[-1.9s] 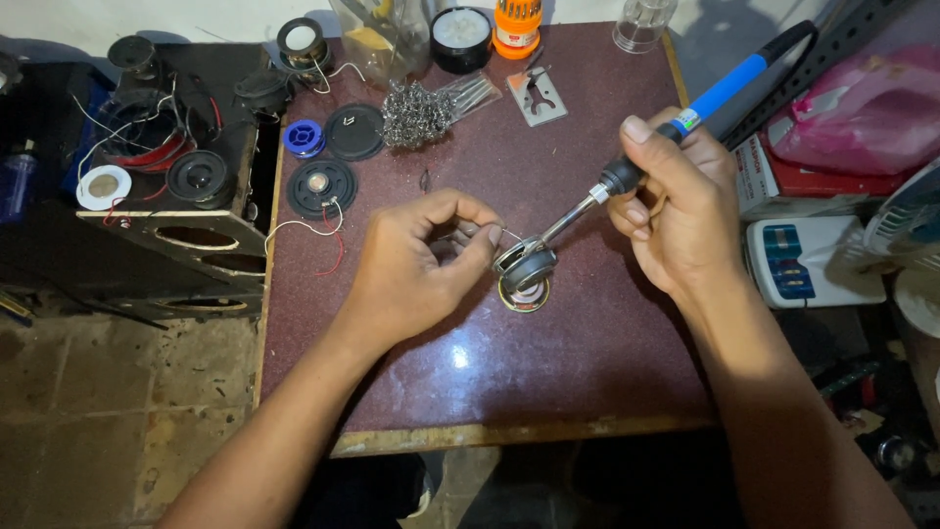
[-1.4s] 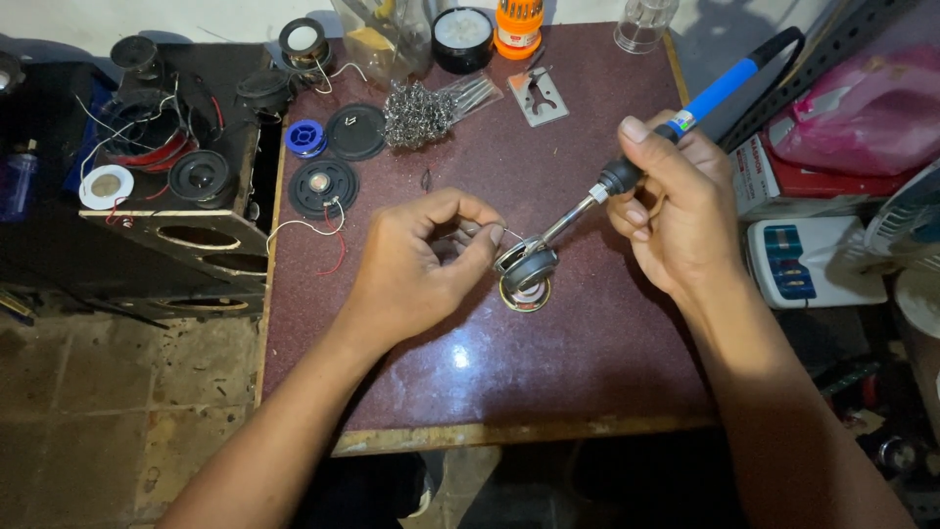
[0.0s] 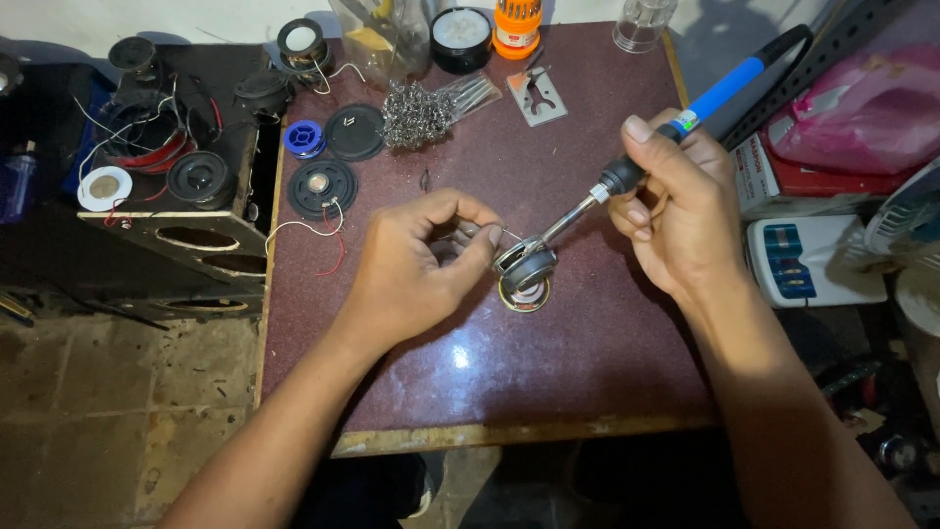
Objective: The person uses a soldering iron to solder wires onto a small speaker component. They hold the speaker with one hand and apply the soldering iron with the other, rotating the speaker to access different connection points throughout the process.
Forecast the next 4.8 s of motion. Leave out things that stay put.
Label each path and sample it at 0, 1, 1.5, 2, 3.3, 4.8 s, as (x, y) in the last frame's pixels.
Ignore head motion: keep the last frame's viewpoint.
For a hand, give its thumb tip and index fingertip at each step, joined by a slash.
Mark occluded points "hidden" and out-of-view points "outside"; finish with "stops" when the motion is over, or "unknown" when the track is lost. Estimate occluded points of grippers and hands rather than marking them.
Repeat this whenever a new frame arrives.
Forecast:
blue-handled soldering iron: (621, 175) (640, 165) (658, 163) (699, 148) (689, 151) (677, 157)
small metal-framed speaker with grey magnet: (527, 266) (532, 248) (552, 251) (555, 254) (557, 256) (559, 261)
short piece of solder wire: (511, 234) (534, 241) (552, 270) (548, 284) (542, 274) (525, 233)
left hand: (491, 237)/(497, 236) (516, 237)/(518, 237) (543, 263)/(540, 254) (532, 267)/(531, 265) (519, 258)/(534, 263) (521, 224)/(529, 210)
right hand: (631, 120)/(637, 151) (656, 112)/(658, 140) (671, 101)/(685, 128) (720, 101)/(729, 136) (709, 102)/(724, 135) (696, 103)/(695, 146)

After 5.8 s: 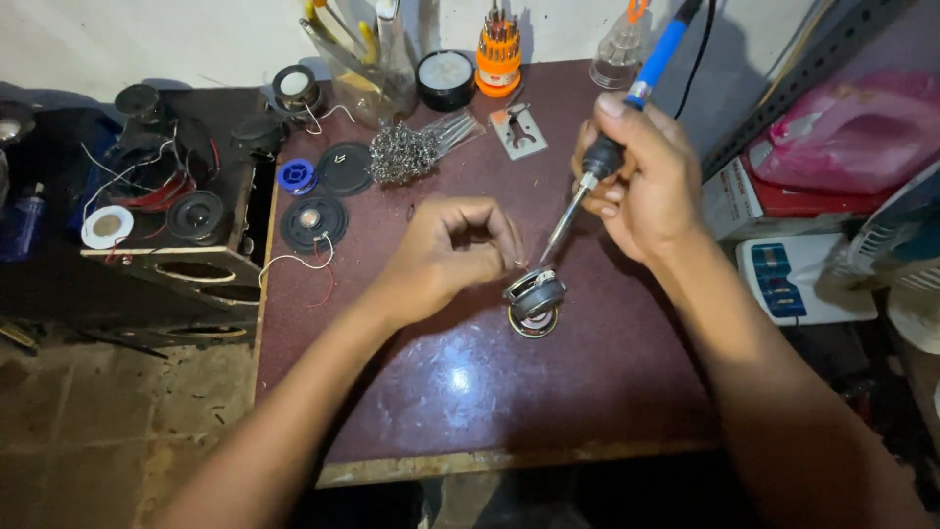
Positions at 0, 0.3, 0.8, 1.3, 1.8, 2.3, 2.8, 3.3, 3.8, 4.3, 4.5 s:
blue-handled soldering iron: (602, 157) (617, 167) (592, 169) (589, 172) (595, 177) stops
right hand: (601, 112)/(592, 149) (618, 120)/(608, 154) (584, 120)/(581, 156) (581, 124)/(589, 143) (589, 126)/(606, 146) stops

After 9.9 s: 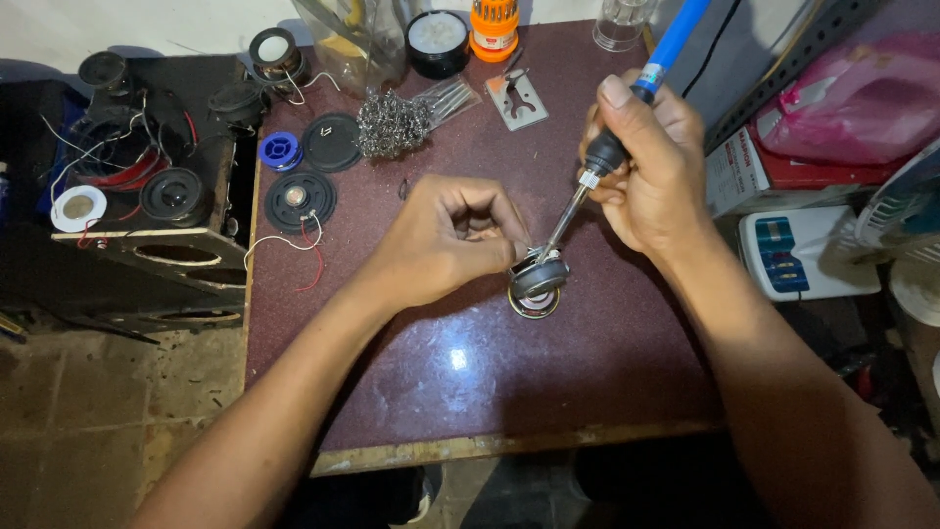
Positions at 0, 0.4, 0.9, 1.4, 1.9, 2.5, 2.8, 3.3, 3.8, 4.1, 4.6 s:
blue-handled soldering iron: (605, 151) (620, 143) (645, 124) (658, 112) (686, 101) stops
short piece of solder wire: (532, 250) (533, 248) (508, 219) (497, 228) hidden hidden hidden hidden hidden hidden hidden
left hand: (518, 252)/(520, 253) (514, 253)/(516, 254) (502, 229)/(499, 223) (488, 230)/(479, 223) (550, 305)/(538, 253) (534, 296)/(542, 243) (536, 291)/(543, 253) (537, 292)/(556, 255) (536, 293)/(542, 239) (534, 293)/(537, 239) (527, 290)/(546, 260)
right hand: (605, 92)/(613, 130) (627, 79)/(615, 123) (669, 58)/(636, 111) (696, 52)/(665, 102) (732, 47)/(711, 95) (736, 46)/(705, 92) stops

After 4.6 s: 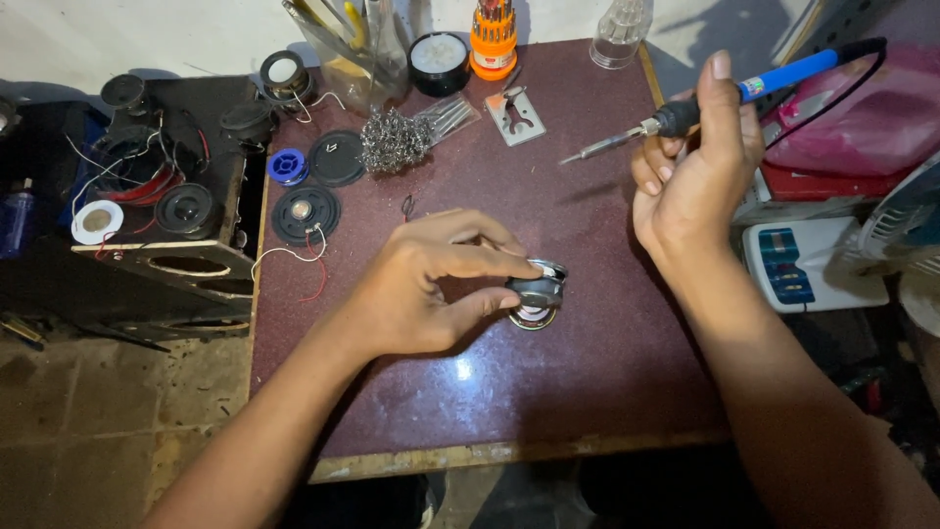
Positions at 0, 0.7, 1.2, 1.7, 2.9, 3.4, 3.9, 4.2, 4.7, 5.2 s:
left hand: (520, 300)/(538, 272) (524, 305)/(537, 272) (522, 303)/(537, 255) (523, 294)/(536, 260) (539, 267)/(535, 261) (536, 260)/(533, 262) (537, 266)/(535, 262) (511, 259)/(535, 263) (523, 255)/(539, 248) (502, 252)/(507, 237)

